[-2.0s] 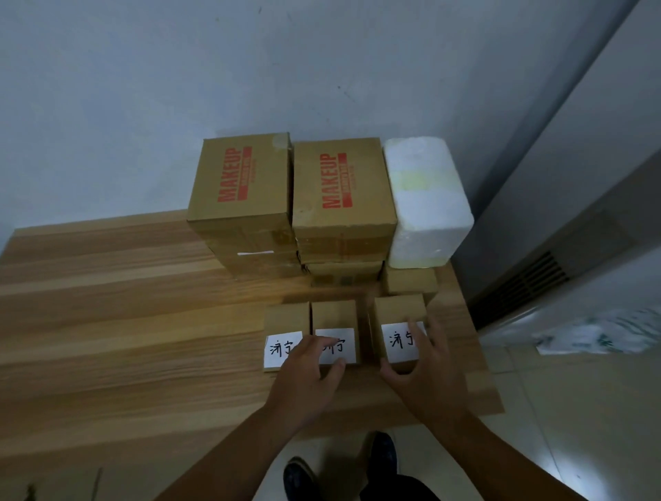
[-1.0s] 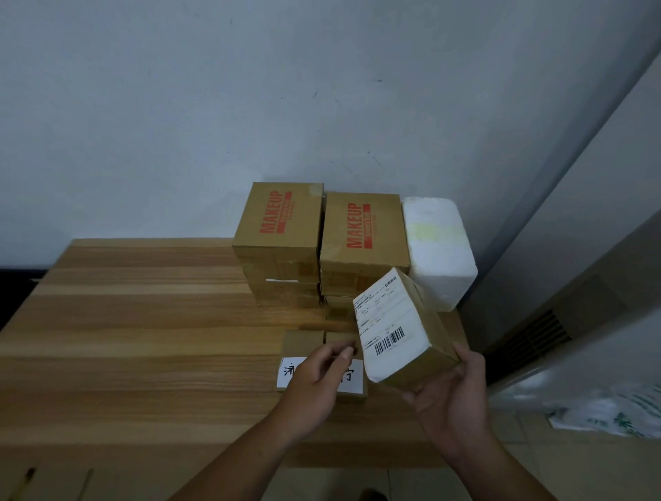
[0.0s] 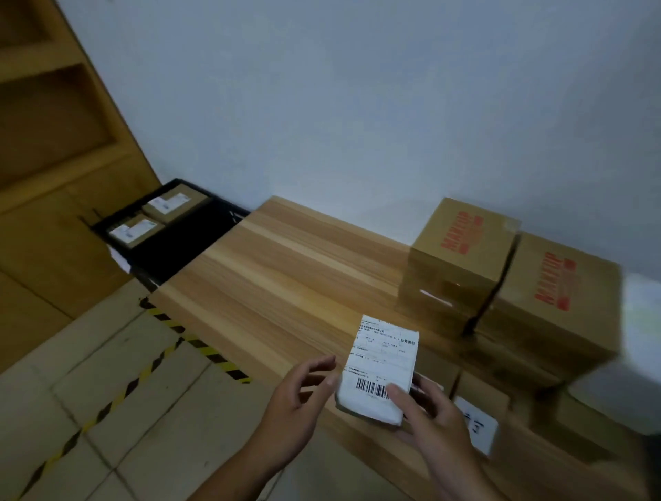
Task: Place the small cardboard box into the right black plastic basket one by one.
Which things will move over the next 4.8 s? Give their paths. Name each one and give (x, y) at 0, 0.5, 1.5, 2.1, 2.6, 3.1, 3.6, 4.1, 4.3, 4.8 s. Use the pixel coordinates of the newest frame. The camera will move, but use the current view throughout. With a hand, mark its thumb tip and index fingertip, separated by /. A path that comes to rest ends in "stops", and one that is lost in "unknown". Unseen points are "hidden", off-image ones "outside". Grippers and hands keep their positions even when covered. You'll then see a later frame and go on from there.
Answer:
small cardboard box with white labels: (379, 370) (221, 308) (133, 220) (153, 232) (176, 277) (164, 258) hidden hidden hidden hidden
left hand: (334, 376)/(337, 360) (119, 338)/(128, 332) (71, 206)/(78, 205) (105, 208)/(111, 206) (130, 228)/(136, 227) (127, 219)/(133, 218) (110, 182)/(124, 181) (119, 204)/(136, 196) (133, 238)/(152, 228) (212, 342)/(236, 333)
right hand: (387, 394)/(398, 370) (197, 317)/(224, 317) (122, 213)/(140, 221) (147, 232)/(168, 242) (170, 283)/(184, 285) (167, 258)/(184, 262) (116, 186)/(135, 180) (105, 202)/(124, 196) (113, 239)/(134, 234) (189, 360)/(216, 365)

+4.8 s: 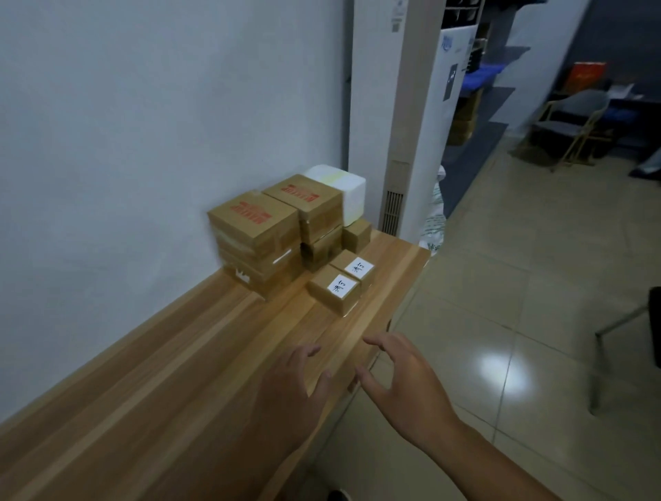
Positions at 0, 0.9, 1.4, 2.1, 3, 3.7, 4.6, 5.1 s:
small cardboard box with white labels: (353, 269) (353, 269) (348, 263) (359, 215) (347, 246) (282, 380) outside outside
left hand: (330, 369)/(324, 344) (342, 256)/(331, 252) (339, 274)/(330, 272) (345, 247)/(333, 245) (336, 259)/(328, 253) (250, 456)/(219, 462) outside unknown
right hand: (356, 367)/(362, 338) (356, 254)/(353, 248) (349, 278)/(345, 263) (373, 210)/(365, 207) (363, 244)/(349, 252) (301, 375)/(285, 369) outside outside

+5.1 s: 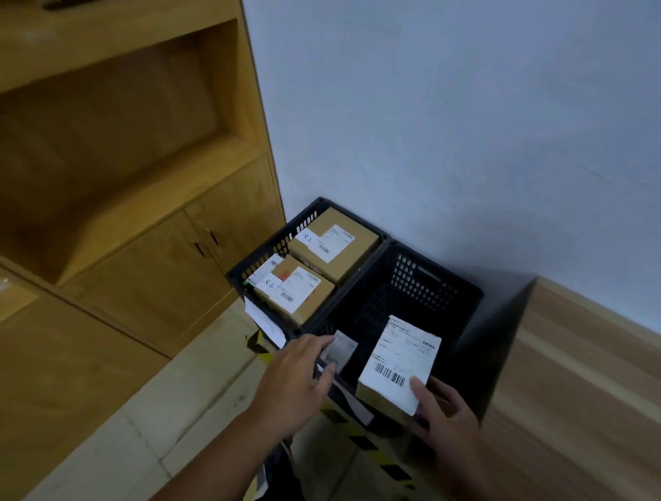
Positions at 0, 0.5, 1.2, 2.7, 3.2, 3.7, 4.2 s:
small cardboard box with white labels: (400, 368) (355, 331) (341, 342) hidden hidden hidden hidden
left hand: (329, 354)/(329, 327) (293, 304)/(300, 290) (304, 308)/(312, 301) (374, 296)/(389, 289) outside/(544, 491) outside outside
right hand: (408, 383)/(418, 374) (361, 346)/(373, 342) (343, 349)/(353, 351) (402, 324)/(431, 310) outside outside unknown

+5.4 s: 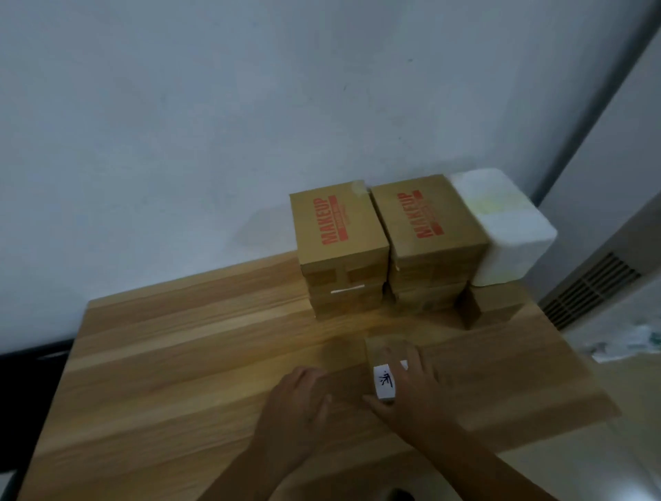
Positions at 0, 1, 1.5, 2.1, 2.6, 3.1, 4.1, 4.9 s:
small cardboard box with white labels: (390, 367) (373, 338) (350, 355) (281, 398) (122, 474) outside outside outside
left hand: (329, 393)/(329, 371) (322, 371)/(322, 349) (314, 380)/(323, 353) (223, 454)/(221, 418) outside outside outside outside
right hand: (362, 394)/(384, 350) (410, 348)/(390, 341) (384, 364)/(370, 363) (292, 441)/(296, 414) outside/(115, 492) outside outside outside

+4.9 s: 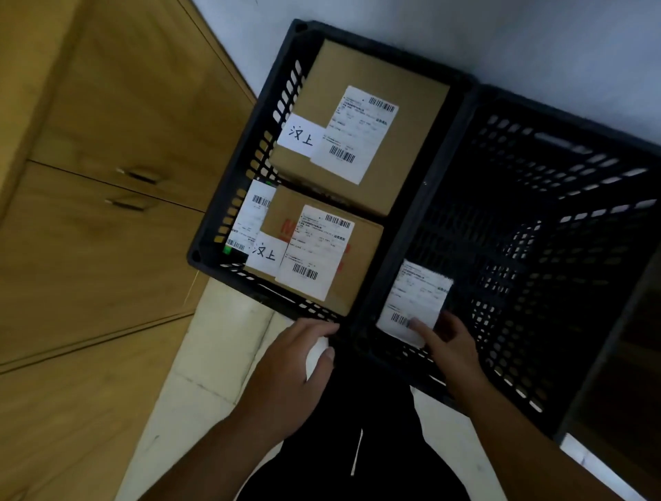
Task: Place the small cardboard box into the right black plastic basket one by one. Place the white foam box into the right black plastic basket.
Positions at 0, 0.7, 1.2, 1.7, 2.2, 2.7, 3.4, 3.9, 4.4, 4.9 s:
small cardboard box with white labels: (414, 303) (411, 302) (410, 308) (412, 321) (412, 317) (412, 316) hidden hidden hidden hidden
left hand: (330, 347)/(343, 325) (341, 321)/(351, 303) (335, 313)/(345, 295) (336, 316)/(345, 299) (343, 335)/(351, 317) (344, 339)/(352, 320) outside unknown
right hand: (412, 323)/(431, 308) (428, 263)/(432, 272) (407, 256)/(410, 269) (416, 249)/(413, 263) (402, 324)/(397, 312) (405, 318)/(399, 306) outside unknown

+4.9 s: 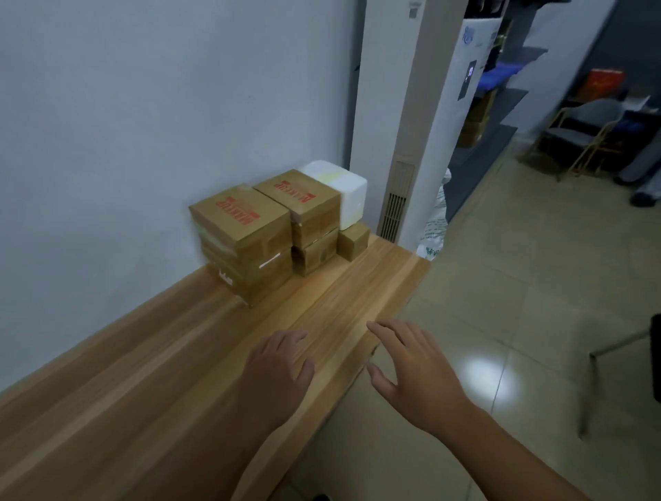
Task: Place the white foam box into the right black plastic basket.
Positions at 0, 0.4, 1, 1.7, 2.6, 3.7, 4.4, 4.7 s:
white foam box: (341, 190) (341, 190) (341, 190) (337, 180) (351, 151) (351, 334) outside outside
left hand: (314, 350)/(311, 326) (356, 267)/(349, 253) (355, 228)/(342, 218) (336, 226)/(321, 219) (347, 197)/(336, 189) (367, 389)/(341, 378) outside outside
right hand: (372, 361)/(374, 322) (398, 287)/(396, 256) (369, 209)/(374, 173) (346, 207)/(346, 179) (399, 141)/(373, 160) (401, 297)/(362, 335) outside outside

